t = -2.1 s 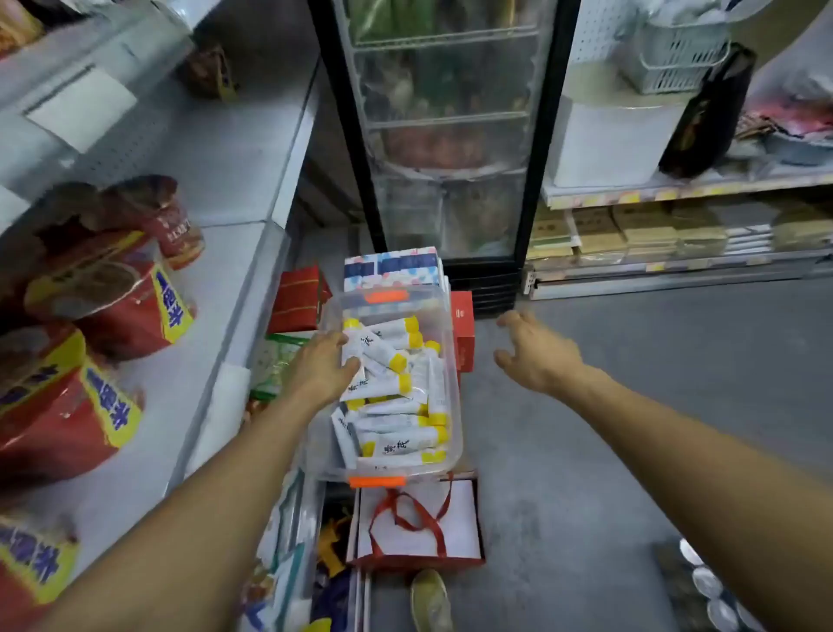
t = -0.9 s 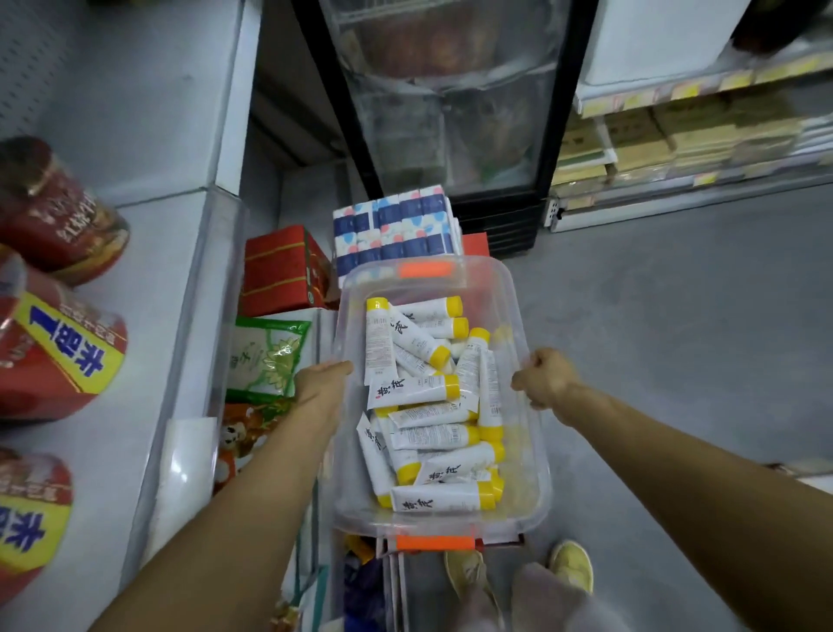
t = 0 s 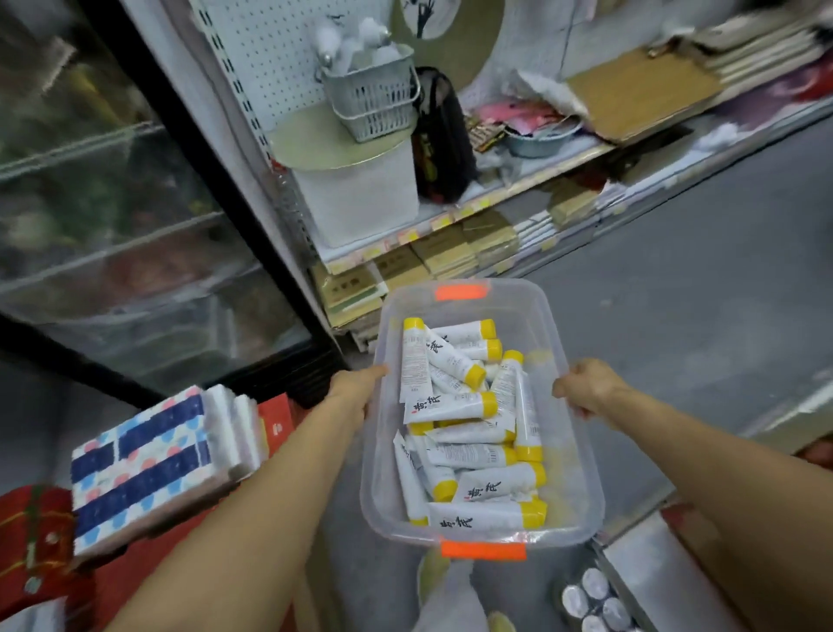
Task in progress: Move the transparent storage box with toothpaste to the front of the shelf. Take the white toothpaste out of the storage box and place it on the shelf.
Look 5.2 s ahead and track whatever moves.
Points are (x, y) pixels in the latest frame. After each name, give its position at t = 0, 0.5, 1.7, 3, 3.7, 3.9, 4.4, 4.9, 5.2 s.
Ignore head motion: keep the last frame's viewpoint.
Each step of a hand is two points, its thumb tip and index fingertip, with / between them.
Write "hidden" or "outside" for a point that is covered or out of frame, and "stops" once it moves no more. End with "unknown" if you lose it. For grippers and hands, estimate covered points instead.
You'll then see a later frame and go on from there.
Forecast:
transparent storage box with orange latches: (479, 414) (582, 249) outside outside outside outside outside outside outside
white toothpaste tube with yellow cap: (449, 407) (449, 407) (449, 407) (449, 407) (449, 407) (449, 407) (449, 407) outside outside
white toothpaste tube with yellow cap: (453, 360) (453, 360) (453, 360) (453, 360) (453, 360) (453, 360) (453, 360) outside outside
left hand: (391, 366)/(377, 380) (525, 205)/(516, 211) outside outside outside outside outside outside outside
right hand: (559, 394)/(569, 392) (657, 253)/(664, 253) outside outside outside outside outside outside outside

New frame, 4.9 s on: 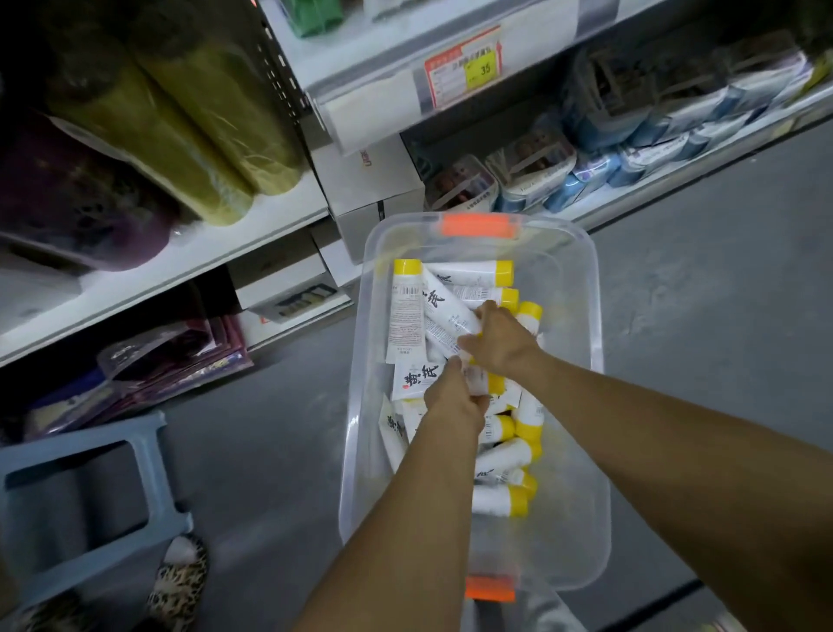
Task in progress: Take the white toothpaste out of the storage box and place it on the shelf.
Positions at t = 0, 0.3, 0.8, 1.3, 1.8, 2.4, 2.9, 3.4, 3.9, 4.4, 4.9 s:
white toothpaste tube with yellow cap: (440, 381) (440, 384) (294, 367) outside hidden outside outside outside outside outside outside
white toothpaste tube with yellow cap: (452, 314) (456, 329) (425, 349) outside hidden hidden outside outside outside outside outside
left hand: (467, 355)/(470, 366) (462, 371)/(459, 378) (320, 383)/(322, 358) outside unknown
right hand: (462, 338)/(481, 316) (457, 349)/(479, 352) (405, 396)/(425, 389) outside unknown

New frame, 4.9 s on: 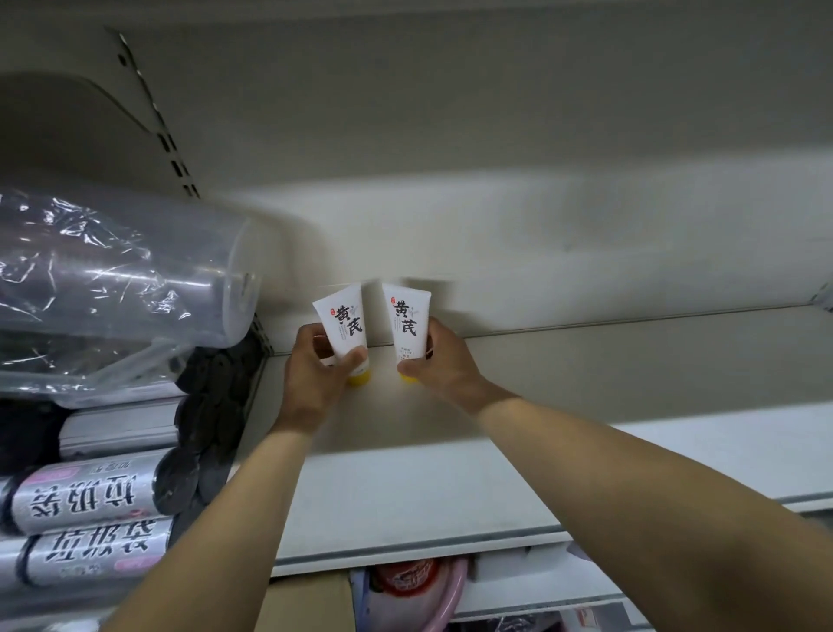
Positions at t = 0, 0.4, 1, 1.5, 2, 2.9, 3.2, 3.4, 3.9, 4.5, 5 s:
white toothpaste tube with yellow cap: hidden hidden hidden hidden outside outside outside outside outside (719, 447) (450, 386)
white toothpaste tube with yellow cap: hidden hidden hidden hidden outside outside outside outside outside (825, 421) (535, 350)
left hand: (363, 351)/(338, 334) (366, 367)/(348, 373) (712, 451)/(699, 427) outside outside outside outside outside outside (781, 470)/(736, 444) (491, 408)/(454, 374)
right hand: (400, 370)/(409, 337) (445, 372)/(449, 348) (793, 472)/(763, 428) outside outside outside outside outside outside outside/(797, 440) (531, 389)/(529, 356)

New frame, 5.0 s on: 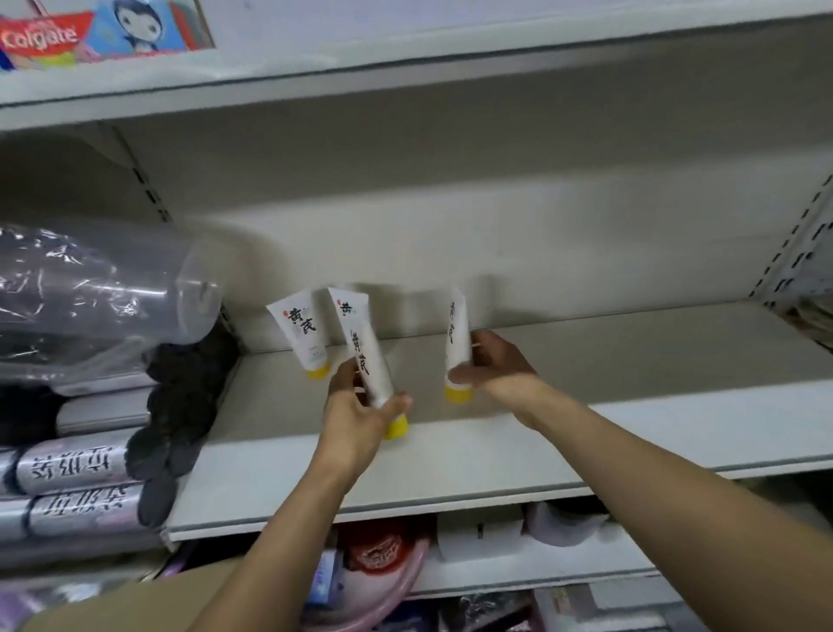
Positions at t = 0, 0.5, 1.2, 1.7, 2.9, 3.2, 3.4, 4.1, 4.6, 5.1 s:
white toothpaste tube with yellow cap: (376, 375) (344, 365) (370, 368) (457, 338) (455, 317) stops
white toothpaste tube with yellow cap: (458, 344) (413, 323) (409, 317) stops
left hand: (409, 393)/(380, 365) (374, 386)/(346, 356) (414, 381)/(375, 358) (438, 377)/(414, 360) (596, 423)/(591, 408) outside outside outside outside outside
right hand: (451, 378)/(454, 350) (415, 355)/(408, 321) (397, 426)/(394, 399) (441, 379)/(461, 367) (673, 443)/(653, 399) outside outside outside outside outside

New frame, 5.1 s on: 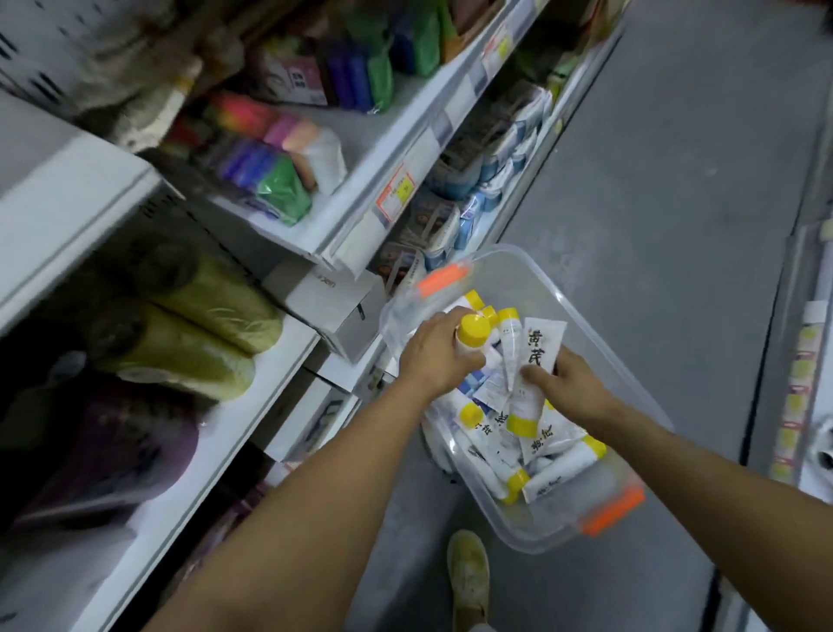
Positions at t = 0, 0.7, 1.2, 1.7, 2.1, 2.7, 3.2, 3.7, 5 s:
white toothpaste tube with yellow cap: (534, 375) (195, 346) outside outside outside outside stops
white toothpaste tube with yellow cap: (469, 341) (87, 458) outside hidden hidden hidden hidden hidden hidden
left hand: (485, 357)/(480, 326) (42, 475)/(124, 477) outside outside outside outside unknown
right hand: (526, 369)/(521, 356) (172, 313)/(173, 316) outside outside outside outside unknown

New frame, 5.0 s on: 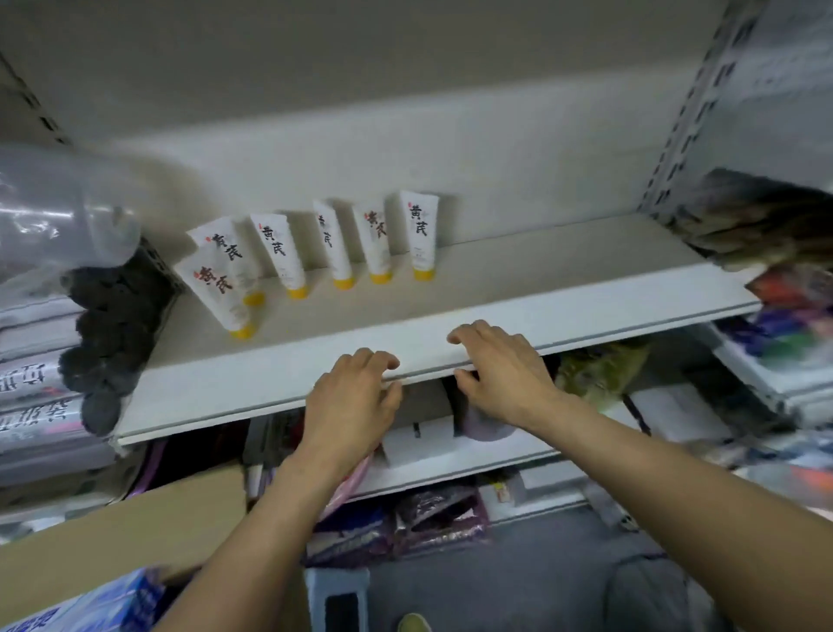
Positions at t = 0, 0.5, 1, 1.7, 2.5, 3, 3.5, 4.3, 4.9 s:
white toothpaste tube with yellow cap: hidden hidden outside outside outside (738, 458) (440, 329) (282, 284) (260, 283)
white toothpaste tube with yellow cap: hidden hidden hidden (776, 592) outside (626, 441) (314, 362) (211, 317) (213, 331)
left hand: (397, 375)/(396, 355) (769, 564)/(758, 537) outside (802, 617)/(794, 602) outside (636, 439)/(628, 450) (353, 377)/(311, 368) (251, 334)/(222, 319) (236, 341)/(225, 321)
right hand: (457, 364)/(448, 331) outside/(829, 549) outside outside outside (726, 443)/(711, 450) (424, 357)/(426, 342) (275, 310)/(282, 287) (293, 344)/(286, 320)

